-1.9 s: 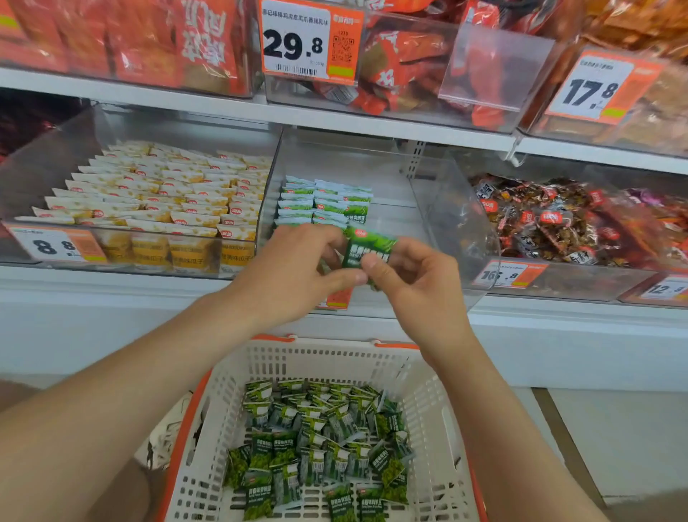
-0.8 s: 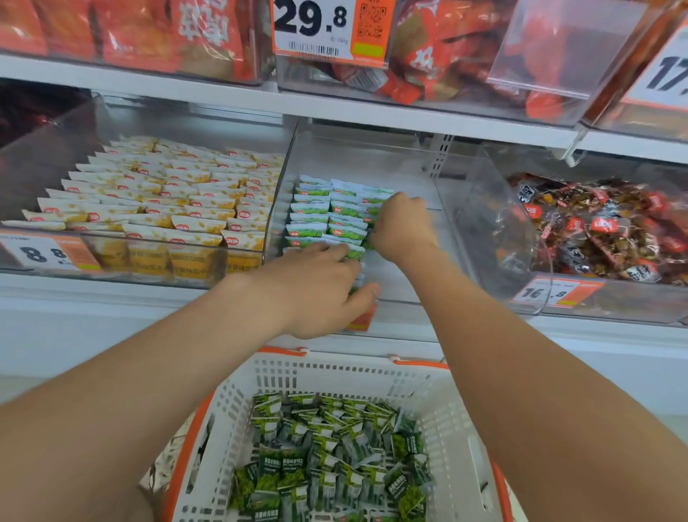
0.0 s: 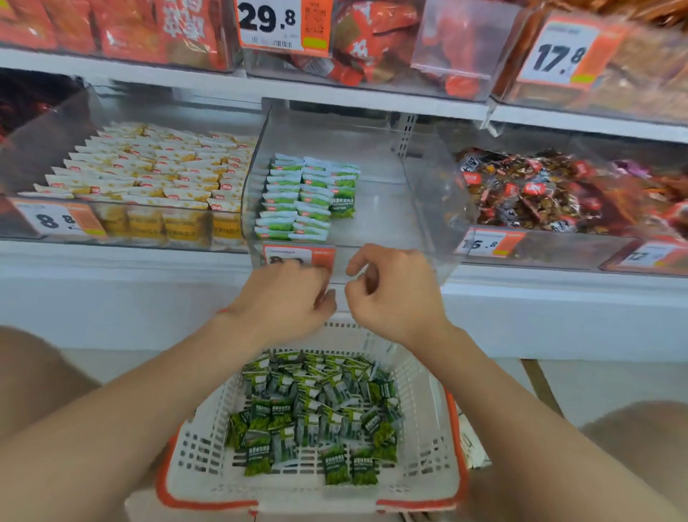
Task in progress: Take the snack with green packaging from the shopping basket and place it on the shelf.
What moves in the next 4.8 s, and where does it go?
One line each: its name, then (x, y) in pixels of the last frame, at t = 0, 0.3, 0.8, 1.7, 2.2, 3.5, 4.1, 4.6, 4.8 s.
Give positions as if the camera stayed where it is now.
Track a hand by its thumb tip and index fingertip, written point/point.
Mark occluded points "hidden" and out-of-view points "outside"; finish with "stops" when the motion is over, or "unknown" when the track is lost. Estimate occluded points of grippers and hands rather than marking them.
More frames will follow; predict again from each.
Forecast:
green snack packet: (281, 413) (281, 413) (276, 410) (268, 403) (329, 323) (345, 209) stops
left hand: (334, 289)/(314, 297) (280, 375)/(275, 386) (257, 412)/(260, 412) (268, 417)/(257, 400) (328, 344)/(323, 327) (326, 253)/(323, 254) (326, 245)/(306, 246) (258, 391)/(260, 394) (246, 422)/(251, 418)
right hand: (360, 282)/(351, 275) (333, 361)/(332, 353) (341, 408)/(347, 411) (342, 399)/(341, 403) (332, 320)/(339, 339) (344, 207)/(366, 194) (358, 212)/(351, 209) (319, 387)/(322, 393) (325, 386)/(327, 390)

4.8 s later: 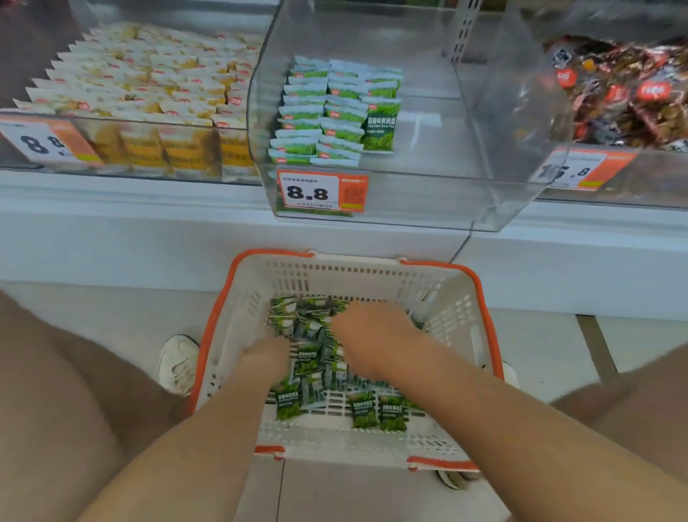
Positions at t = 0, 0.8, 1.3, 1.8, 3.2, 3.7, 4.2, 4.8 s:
green snack packet: hidden (332, 315) (384, 258) (420, 110) (387, 113) stops
green snack packet: (267, 377) (267, 377) (267, 377) (267, 377) (267, 377) hidden hidden (352, 305)
left hand: (274, 362)/(280, 359) (335, 333)/(318, 329) (375, 277)/(370, 257) (374, 143)/(363, 133) (353, 222)/(311, 243) (279, 380)/(281, 377) (264, 390)/(277, 380) (353, 312)/(337, 306)
right hand: (354, 336)/(357, 341) (376, 298)/(369, 296) (401, 241)/(392, 236) (426, 107)/(454, 127) (389, 170)/(382, 180) (353, 326)/(354, 325) (353, 338)/(347, 340) (389, 290)/(386, 287)

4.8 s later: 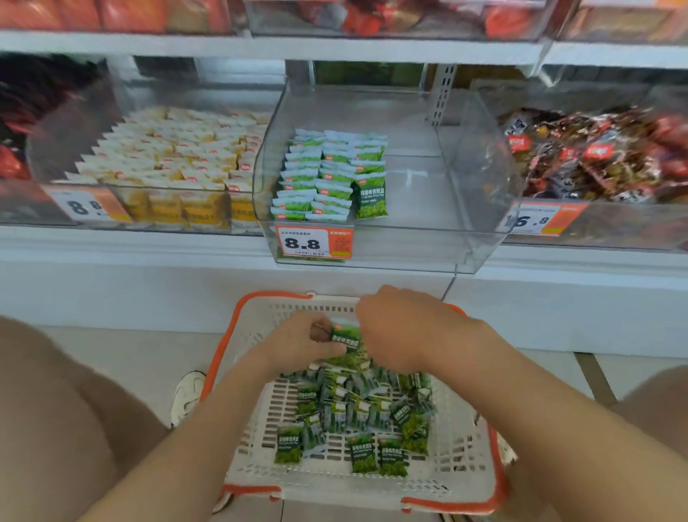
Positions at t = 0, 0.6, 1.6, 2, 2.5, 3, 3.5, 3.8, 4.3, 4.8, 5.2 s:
green snack packet: (345, 342) (371, 210) (372, 194) (364, 197) (366, 196) (366, 196) (366, 196) (366, 196) (366, 196) (366, 196) hidden
green snack packet: (288, 444) (288, 444) (288, 444) (288, 444) (288, 444) (288, 444) (291, 449) (292, 452) (330, 354) (362, 276) (380, 208)
left hand: (346, 349)/(331, 343) (364, 223)/(345, 215) (345, 210)/(321, 230) (345, 212)/(322, 228) (346, 209)/(343, 219) (315, 354)/(309, 361) (288, 442)/(292, 426) (280, 442)/(287, 424) (328, 361)/(330, 356) (361, 304)/(354, 257) (368, 253)/(345, 225)
right hand: (373, 327)/(371, 324) (367, 195)/(373, 208) (373, 197)/(387, 199) (356, 202)/(383, 184) (383, 198)/(387, 209) (344, 319)/(352, 314) (348, 375)/(346, 374) (349, 368)/(348, 370) (362, 338)/(351, 340) (373, 269)/(381, 255) (381, 203)/(386, 188)

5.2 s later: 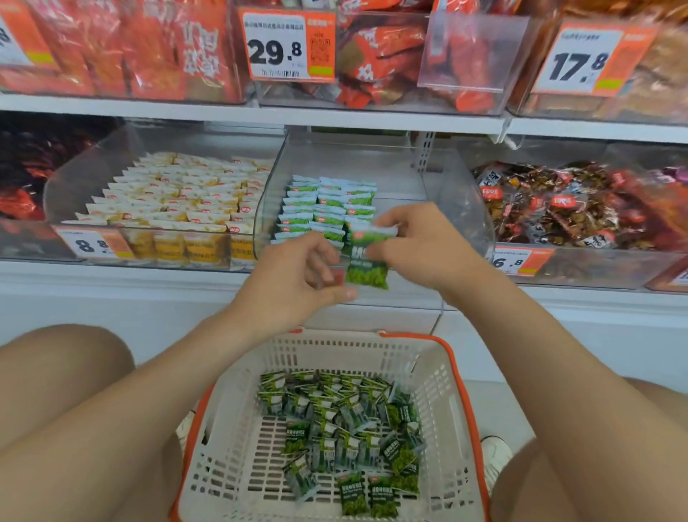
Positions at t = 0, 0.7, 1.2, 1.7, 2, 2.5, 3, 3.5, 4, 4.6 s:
green snack packet: (369, 254) (355, 245) (357, 246) (357, 246) (357, 246) (357, 246) (357, 246) (357, 246) hidden hidden
green snack packet: (301, 478) (301, 478) (301, 478) (301, 478) (301, 478) (316, 485) (342, 430) (349, 333) (359, 267) (354, 254)
left hand: (358, 295)/(337, 269) (335, 275)/(328, 268) (335, 266)/(312, 272) (309, 430)/(297, 432) (300, 472)/(295, 481) (315, 483)/(308, 473) (334, 421)/(329, 425) (350, 319)/(360, 331) (351, 282)/(354, 272) (334, 275)/(341, 265)
right hand: (370, 250)/(374, 236) (360, 244)/(372, 226) (374, 229)/(366, 228) (355, 388)/(349, 385) (359, 404)/(360, 408) (353, 406)/(349, 408) (358, 397)/(356, 398) (359, 342)/(350, 320) (355, 270)/(360, 268) (361, 256)/(371, 245)

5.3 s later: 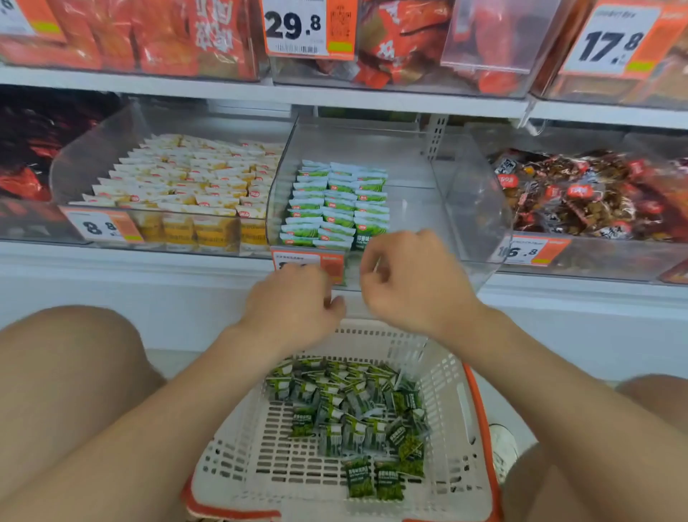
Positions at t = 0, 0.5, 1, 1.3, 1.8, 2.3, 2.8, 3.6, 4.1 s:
green snack packet: (278, 389) hidden hidden hidden (355, 380) (367, 267) (376, 236) (366, 249) (370, 251)
left hand: (335, 294)/(312, 308) (280, 379)/(283, 376) (278, 402)/(280, 397) (289, 390)/(287, 380) (362, 357)/(370, 363) (366, 225)/(372, 262) (377, 256)/(362, 238) (335, 257)/(342, 254) (346, 321)/(329, 318)
right hand: (378, 277)/(369, 276) (344, 350)/(344, 345) (337, 373)/(342, 377) (351, 369)/(350, 370) (384, 417)/(366, 361) (373, 267)/(384, 270) (378, 229)/(376, 221) (361, 251)/(389, 237) (377, 279)/(374, 282)

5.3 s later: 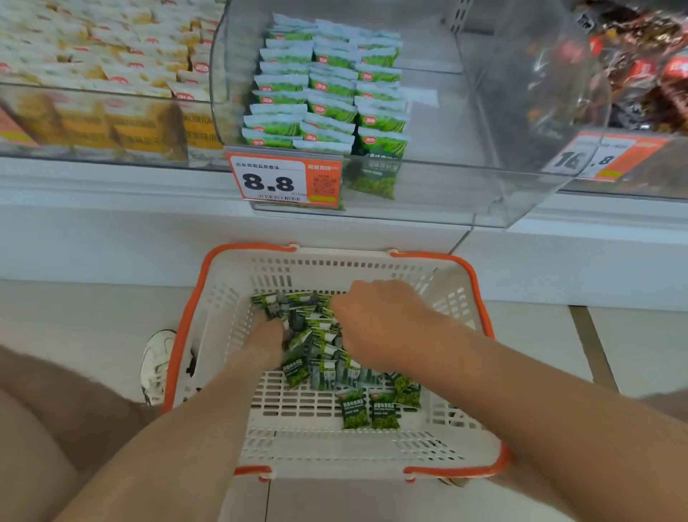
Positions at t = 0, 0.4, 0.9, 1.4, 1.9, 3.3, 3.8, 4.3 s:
green snack packet: hidden (288, 331) (380, 295) (402, 188) (408, 118) (373, 162) stops
left hand: (283, 347)/(279, 343) (276, 328)/(291, 331) (350, 299)/(370, 288) (406, 207)/(397, 190) (396, 136)/(388, 102) (368, 142)/(315, 186) (285, 336)/(282, 343) (307, 379)/(307, 353)
right hand: (351, 318)/(354, 323) (370, 320)/(363, 323) (386, 321)/(381, 274) (404, 177)/(407, 183) (404, 105)/(414, 116) (431, 120)/(424, 122) (373, 317)/(376, 322) (368, 327)/(365, 325)

